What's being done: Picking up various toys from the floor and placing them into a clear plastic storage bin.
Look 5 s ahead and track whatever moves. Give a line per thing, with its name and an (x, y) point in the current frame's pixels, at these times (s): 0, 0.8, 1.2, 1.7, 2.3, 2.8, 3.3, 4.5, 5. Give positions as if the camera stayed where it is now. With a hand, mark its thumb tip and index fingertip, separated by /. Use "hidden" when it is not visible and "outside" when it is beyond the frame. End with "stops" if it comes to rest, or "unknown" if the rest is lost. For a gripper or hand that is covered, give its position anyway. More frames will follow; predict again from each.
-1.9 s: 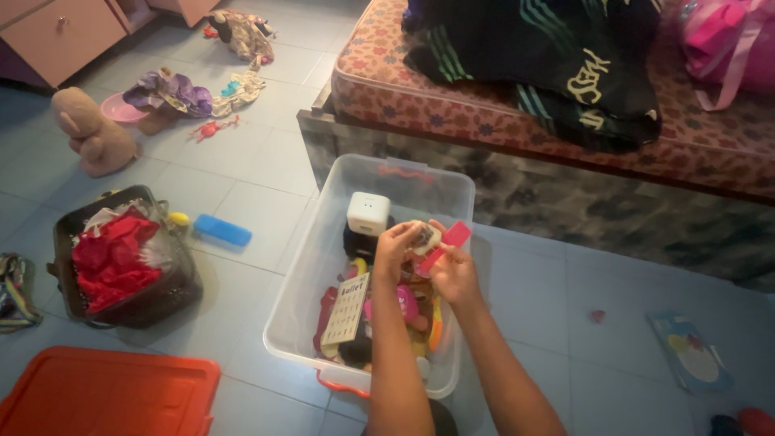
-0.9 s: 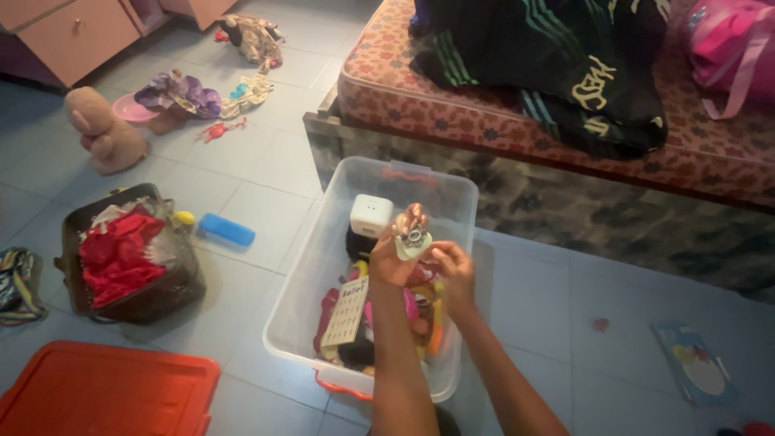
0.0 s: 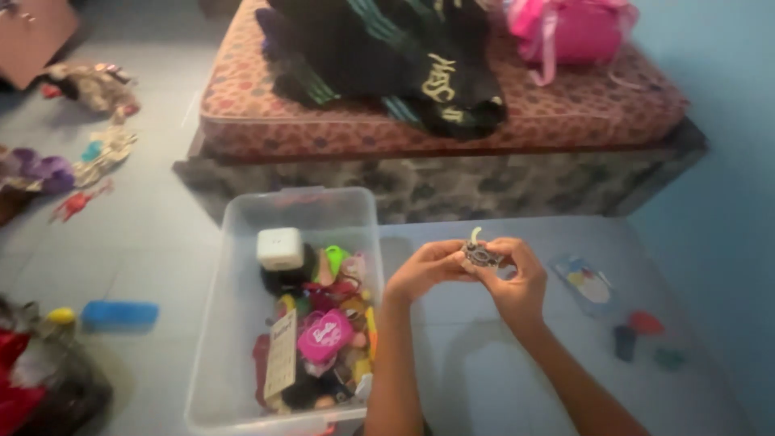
small toy turtle: (481, 254) (501, 269) (514, 260) (512, 255) (505, 258) (494, 258) (490, 255) (483, 255) (440, 249)
left hand: (460, 253)/(479, 247) (485, 253)/(498, 267) (490, 247)/(503, 248) (492, 255)/(496, 242) (488, 260)/(493, 243) (481, 256)/(486, 242) (473, 255)/(482, 239) (471, 239)/(477, 238) (418, 238)/(430, 237)
right hand: (470, 265)/(488, 249) (514, 267)/(513, 262) (500, 270)/(507, 244) (514, 263)/(509, 246) (504, 272)/(505, 249) (516, 261)/(509, 251) (506, 264)/(508, 255) (516, 251)/(511, 243) (456, 254)/(443, 245)

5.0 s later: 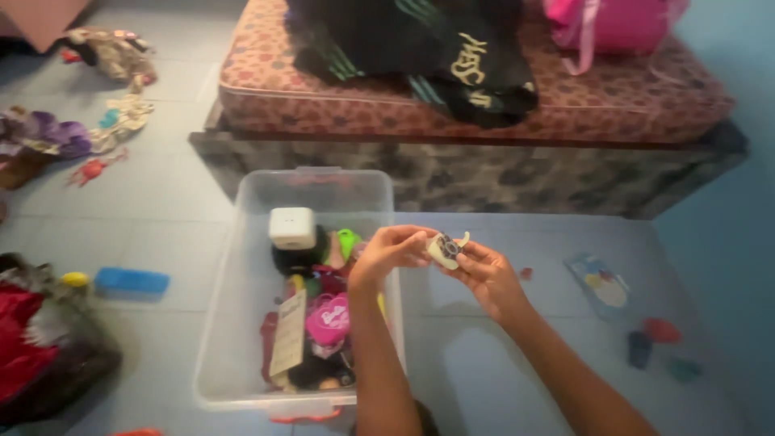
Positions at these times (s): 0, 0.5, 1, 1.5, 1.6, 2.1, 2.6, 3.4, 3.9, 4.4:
small toy turtle: (446, 249) (327, 274) (315, 275) hidden hidden hidden hidden hidden hidden hidden
left hand: (423, 237)/(436, 236) (227, 246)/(231, 245) (227, 240)/(227, 246) (256, 223)/(255, 228) (273, 218)/(270, 221) (407, 216)/(391, 210) (529, 274)/(521, 260) (612, 342)/(612, 325) (588, 333)/(585, 321) (590, 318)/(589, 307)
right hand: (462, 255)/(448, 244) (339, 276)/(327, 274) (314, 267)/(303, 265) (343, 255)/(335, 252) (350, 250)/(343, 245) (437, 260)/(439, 238) (534, 304)/(540, 274) (630, 347)/(654, 319) (645, 354)/(667, 330) (637, 319)/(651, 308)

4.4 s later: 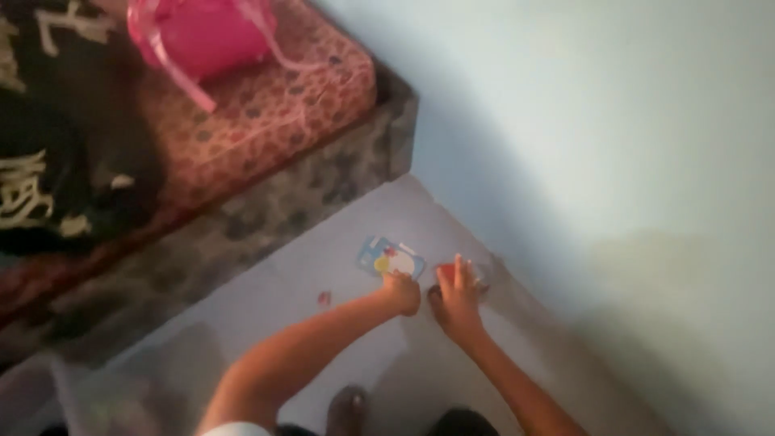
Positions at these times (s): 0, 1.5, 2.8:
teal green toy figure: (480, 276) (460, 258) (397, 263)
left hand: (409, 303)/(407, 289) (432, 287)/(433, 290) (402, 272)/(404, 268)
right hand: (432, 290)/(440, 269) (472, 270)/(466, 249) (430, 303)/(429, 295)

